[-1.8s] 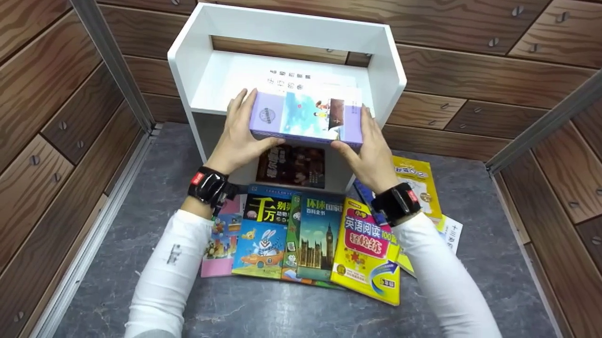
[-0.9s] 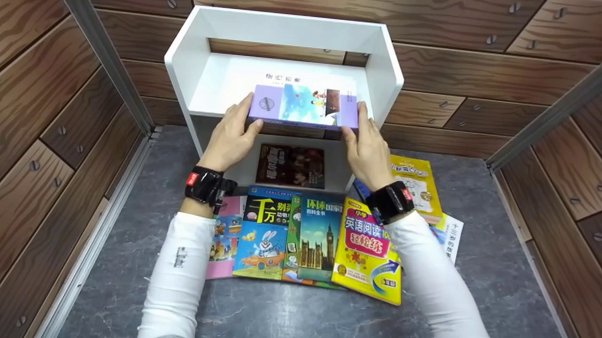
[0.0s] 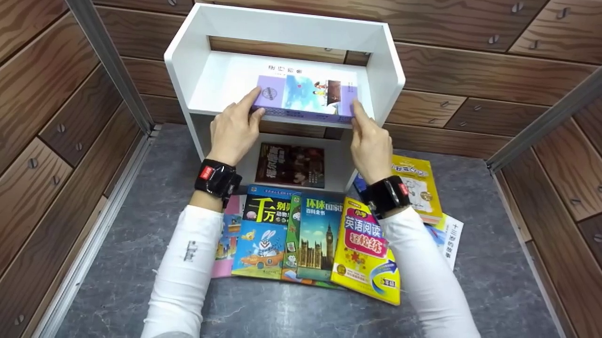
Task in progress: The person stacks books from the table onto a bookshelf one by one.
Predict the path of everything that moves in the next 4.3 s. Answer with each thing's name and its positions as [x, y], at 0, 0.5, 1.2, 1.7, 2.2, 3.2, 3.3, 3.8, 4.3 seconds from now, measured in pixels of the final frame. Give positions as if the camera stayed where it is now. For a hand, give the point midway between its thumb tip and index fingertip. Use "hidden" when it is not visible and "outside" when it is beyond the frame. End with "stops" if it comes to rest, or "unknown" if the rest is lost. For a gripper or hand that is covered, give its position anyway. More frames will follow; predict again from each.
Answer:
left hand: [272, 107] [275, 106] [274, 105] [274, 105] [267, 119] [277, 199] [278, 206] [284, 230] [293, 249]
right hand: [361, 116] [363, 114] [362, 116] [363, 116] [366, 129] [431, 197] [433, 201] stops

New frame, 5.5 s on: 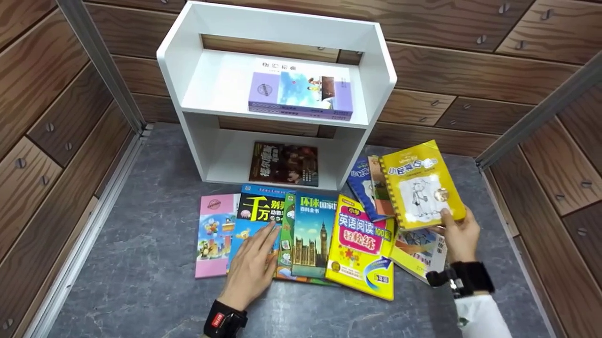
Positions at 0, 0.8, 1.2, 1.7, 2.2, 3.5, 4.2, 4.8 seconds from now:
yellow Diary of a Wimpy Kid book: [421, 185] [370, 224] [342, 239] [327, 250] [317, 228] [297, 197] [286, 176] [284, 170]
left hand: [287, 245] [294, 235] [302, 224] [298, 228] [285, 222] [282, 211] [274, 187] [271, 184]
right hand: [450, 208] [411, 230] [384, 237] [369, 239] [376, 221] [330, 210] [318, 188] [316, 185]

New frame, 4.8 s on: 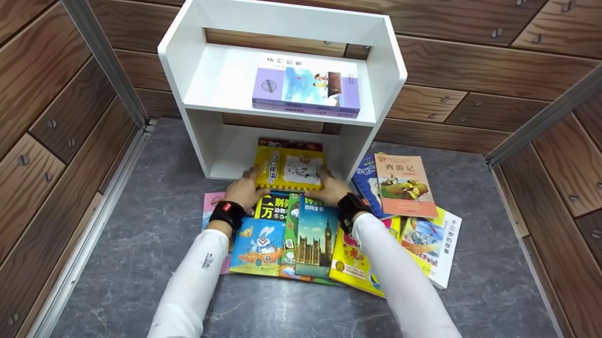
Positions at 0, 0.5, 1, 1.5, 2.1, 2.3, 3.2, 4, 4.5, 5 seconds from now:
yellow Diary of a Wimpy Kid book: [289, 168] [290, 161] [290, 158] stops
right hand: [321, 183] [324, 180] [330, 176] [331, 173] [330, 180] stops

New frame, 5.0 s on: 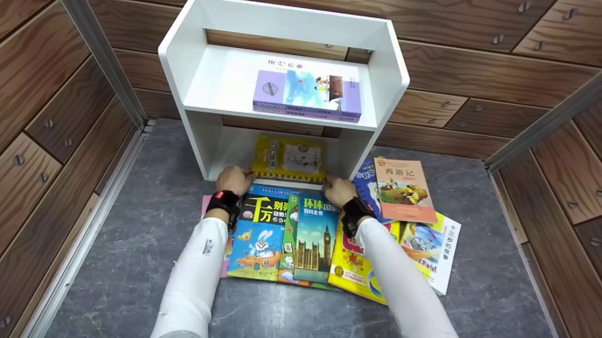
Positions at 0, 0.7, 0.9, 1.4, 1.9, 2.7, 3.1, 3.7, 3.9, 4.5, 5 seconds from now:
peach Journey to the West book: [404, 190] [404, 190] [404, 190] [404, 190] [404, 189] [407, 186] [418, 190] [429, 207] [416, 214] [357, 237] [335, 250]
left hand: [264, 177] [266, 177] [274, 182] [298, 223] [325, 258] [328, 270] [329, 271] [326, 268] [325, 263] [306, 232] [304, 235]
right hand: [332, 182] [336, 186] [346, 193] [421, 205] [439, 213] [437, 208] [451, 205] [472, 228] [464, 233] [407, 241] [381, 246]

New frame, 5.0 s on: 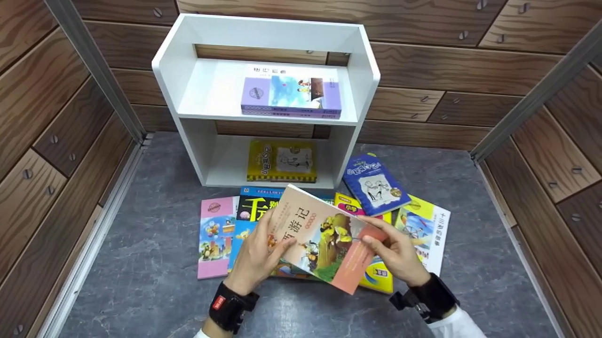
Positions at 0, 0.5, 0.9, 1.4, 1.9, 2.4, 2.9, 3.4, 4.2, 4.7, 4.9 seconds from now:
peach Journey to the West book: [326, 238] [321, 232] [307, 212] [304, 193] [301, 150] [296, 112] [293, 99] [290, 94] [290, 82] stops
left hand: [296, 226] [290, 225] [274, 215] [267, 204] [263, 166] [266, 131] [263, 117] [259, 110] [261, 104] stops
right hand: [370, 231] [377, 214] [366, 215] [351, 215] [352, 175] [345, 134] [337, 116] [339, 110] stops

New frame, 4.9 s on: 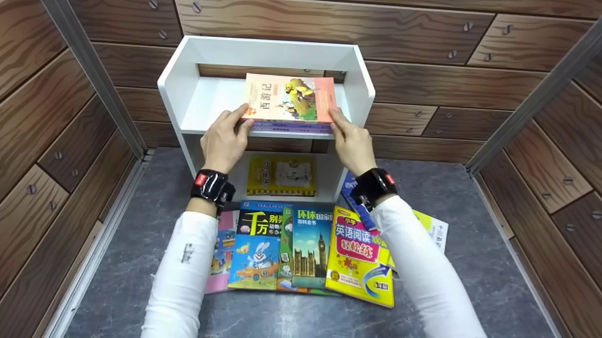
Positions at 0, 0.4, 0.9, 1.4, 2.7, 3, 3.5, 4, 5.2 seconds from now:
blue Diary of a Wimpy Kid book: [353, 195] [353, 195] [353, 195] [353, 195] [370, 198] [370, 197] [373, 194] [378, 192] [349, 228]
left hand: [262, 118] [261, 119] [255, 127] [252, 146] [304, 265] [310, 267] [307, 266] [303, 263] [301, 247]
right hand: [339, 122] [339, 121] [342, 128] [347, 145] [396, 205] [393, 207] [395, 204] [405, 202] [392, 223]

